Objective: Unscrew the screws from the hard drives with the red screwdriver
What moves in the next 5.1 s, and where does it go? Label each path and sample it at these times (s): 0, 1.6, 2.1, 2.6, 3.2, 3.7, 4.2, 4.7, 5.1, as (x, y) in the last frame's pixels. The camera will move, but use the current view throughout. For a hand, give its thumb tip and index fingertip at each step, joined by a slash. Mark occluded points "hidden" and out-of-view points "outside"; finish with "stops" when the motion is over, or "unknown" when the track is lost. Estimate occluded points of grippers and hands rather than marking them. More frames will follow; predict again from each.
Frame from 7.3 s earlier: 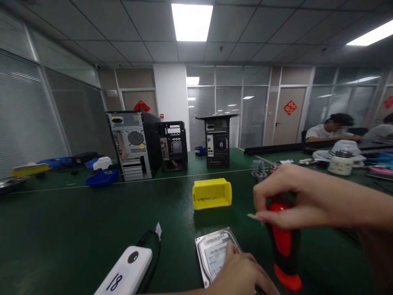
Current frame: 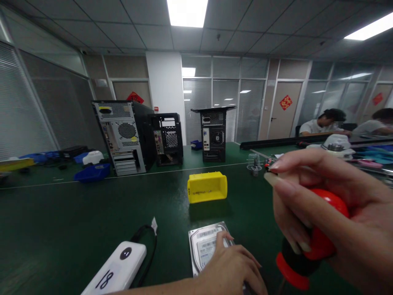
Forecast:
red and black screwdriver: (309, 242) hidden hidden (314, 267) (315, 261) (321, 257) stops

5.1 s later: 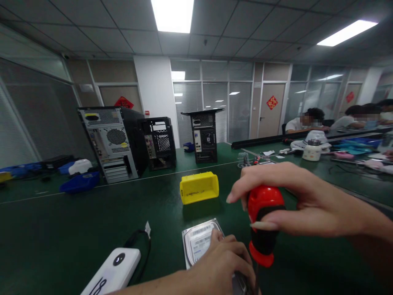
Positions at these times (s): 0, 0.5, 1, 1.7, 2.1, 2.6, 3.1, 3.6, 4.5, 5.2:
red and black screwdriver: (265, 225) (265, 228) (275, 234) (273, 233) (282, 238) (277, 234) (272, 232) (273, 230) (264, 227) (270, 226)
left hand: outside/(252, 291) outside outside outside outside outside stops
right hand: (249, 225)/(231, 204) (263, 206)/(242, 222) (271, 233)/(266, 225) (261, 226)/(254, 228) (284, 219)/(270, 237) (274, 232)/(265, 224) (272, 230)/(243, 220) (278, 201)/(251, 222) (260, 198)/(238, 210) (249, 221)/(246, 214)

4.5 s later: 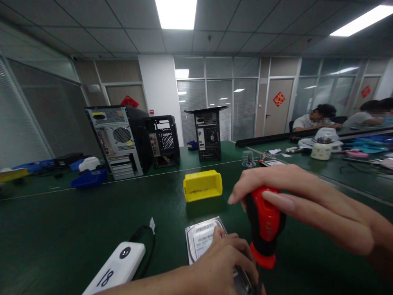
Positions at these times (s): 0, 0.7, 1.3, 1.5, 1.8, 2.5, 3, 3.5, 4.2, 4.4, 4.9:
red and black screwdriver: (265, 227) (272, 226) (267, 229) (274, 228) (269, 225) (267, 222) (268, 226) (275, 225) (268, 221) (267, 220) (265, 218)
right hand: (262, 196)/(239, 209) (250, 220)/(247, 213) (259, 231)/(248, 219) (254, 237)/(257, 219) (255, 221)/(249, 217) (254, 228)/(246, 210) (272, 212)/(246, 214) (252, 240)/(259, 215) (258, 209)/(246, 212) (255, 207)/(246, 209) (253, 212)/(240, 202)

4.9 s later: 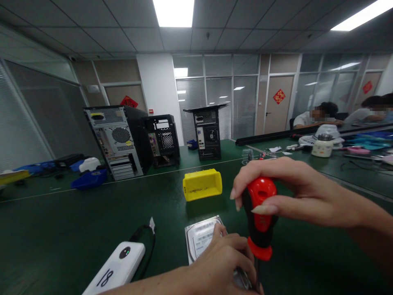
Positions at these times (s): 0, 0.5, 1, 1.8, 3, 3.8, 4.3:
red and black screwdriver: (261, 219) (261, 220) (262, 223) (276, 229) (276, 228) (266, 222) (261, 218)
left hand: outside outside outside/(256, 291) (228, 218)/(215, 227) outside/(259, 294) outside outside
right hand: (249, 212)/(236, 202) (252, 217)/(237, 204) (263, 220)/(235, 206) (283, 255)/(255, 220) (269, 241)/(253, 233) (255, 208)/(245, 211) (254, 220)/(239, 204)

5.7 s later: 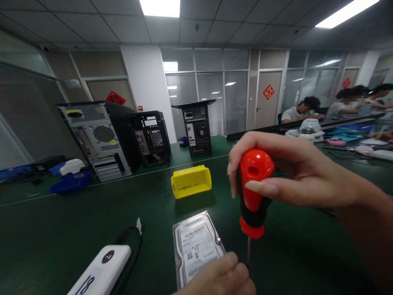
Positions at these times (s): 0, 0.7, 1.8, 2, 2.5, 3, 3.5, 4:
red and black screwdriver: (255, 195) (254, 190) (240, 207) (241, 206) (238, 206) (230, 209) stops
left hand: (259, 291)/(246, 292) (253, 289)/(248, 278) outside/(251, 260) outside/(251, 261) outside/(251, 262) outside/(250, 265) outside/(251, 270) outside/(253, 270)
right hand: (247, 193)/(232, 177) (242, 188)/(237, 177) (233, 227)/(222, 193) (235, 222)/(223, 190) (229, 218)/(221, 193) (218, 216)/(213, 195) (218, 214)/(211, 193) (216, 218)/(210, 195)

